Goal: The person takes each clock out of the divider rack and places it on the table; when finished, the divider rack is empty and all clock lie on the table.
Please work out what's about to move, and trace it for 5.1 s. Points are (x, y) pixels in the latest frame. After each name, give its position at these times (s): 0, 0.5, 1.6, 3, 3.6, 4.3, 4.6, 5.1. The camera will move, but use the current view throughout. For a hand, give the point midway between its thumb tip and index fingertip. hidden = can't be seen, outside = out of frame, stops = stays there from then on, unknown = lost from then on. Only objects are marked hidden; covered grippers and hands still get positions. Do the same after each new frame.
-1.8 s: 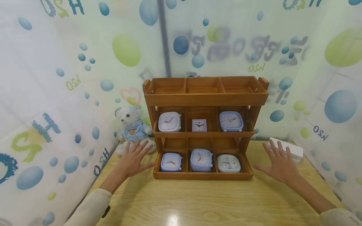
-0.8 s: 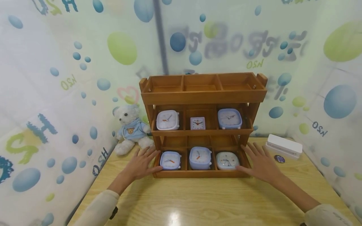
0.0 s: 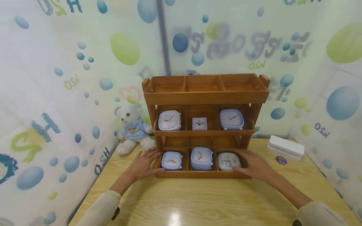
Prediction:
white round alarm clock: (228, 161) (228, 161) (228, 162) (227, 161) (231, 158) (251, 157) (262, 153) (264, 160)
right hand: (230, 159) (228, 160) (223, 162) (221, 161) (225, 158) (245, 156) (255, 153) (257, 160)

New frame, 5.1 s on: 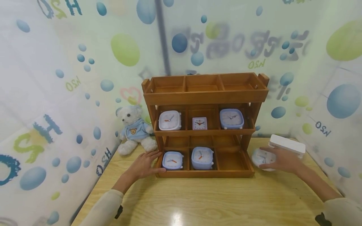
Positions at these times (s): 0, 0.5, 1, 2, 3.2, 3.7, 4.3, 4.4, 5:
thick blue square alarm clock: (202, 158) (202, 158) (202, 158) (202, 158) (202, 158) (202, 157) (202, 157) (202, 157) (209, 154)
right hand: (257, 159) (257, 162) (257, 161) (237, 156) (206, 156) (198, 156) (195, 159) (195, 158) (202, 155)

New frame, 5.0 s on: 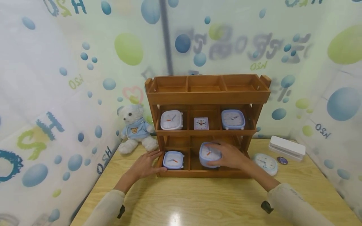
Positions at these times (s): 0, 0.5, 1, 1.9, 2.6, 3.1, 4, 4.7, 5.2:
thick blue square alarm clock: (210, 154) (227, 154) (251, 154) (298, 163) (297, 170) (293, 168) stops
right hand: (203, 155) (219, 154) (243, 154) (291, 162) (289, 167) (287, 167) (263, 160) (226, 156) (204, 152)

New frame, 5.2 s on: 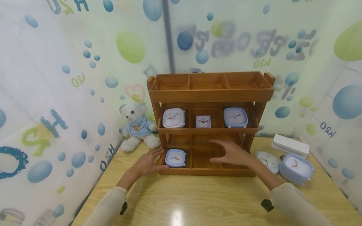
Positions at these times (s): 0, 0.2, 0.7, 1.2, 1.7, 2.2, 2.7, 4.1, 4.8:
light blue square alarm clock: (175, 158) (175, 158) (175, 158) (175, 157) (175, 157) (175, 157) (176, 156) (243, 153) (273, 160)
right hand: (206, 151) (197, 152) (180, 153) (172, 158) (171, 158) (171, 158) (172, 156) (238, 154) (269, 161)

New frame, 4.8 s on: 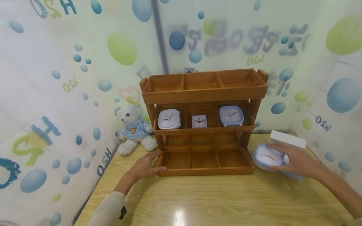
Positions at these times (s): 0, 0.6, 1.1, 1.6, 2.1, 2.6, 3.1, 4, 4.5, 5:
light blue square alarm clock: (269, 157) (275, 171) (271, 178) (269, 179) stops
right hand: (265, 158) (271, 172) (267, 179) (264, 181) (265, 179) (262, 169) (257, 152) (240, 120) (231, 118) (227, 117)

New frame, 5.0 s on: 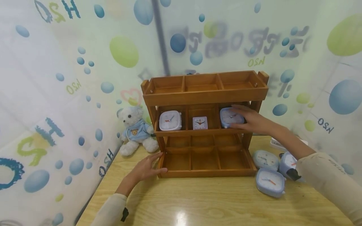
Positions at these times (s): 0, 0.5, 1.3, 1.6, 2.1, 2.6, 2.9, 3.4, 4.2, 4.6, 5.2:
periwinkle square alarm clock: (232, 117) (232, 116) (236, 117) (246, 121) (277, 136) (300, 165) (310, 183) (308, 199) (303, 196) stops
right hand: (227, 119) (227, 118) (229, 118) (240, 122) (270, 137) (291, 165) (302, 181) (299, 196) (293, 194) (295, 189) (280, 169)

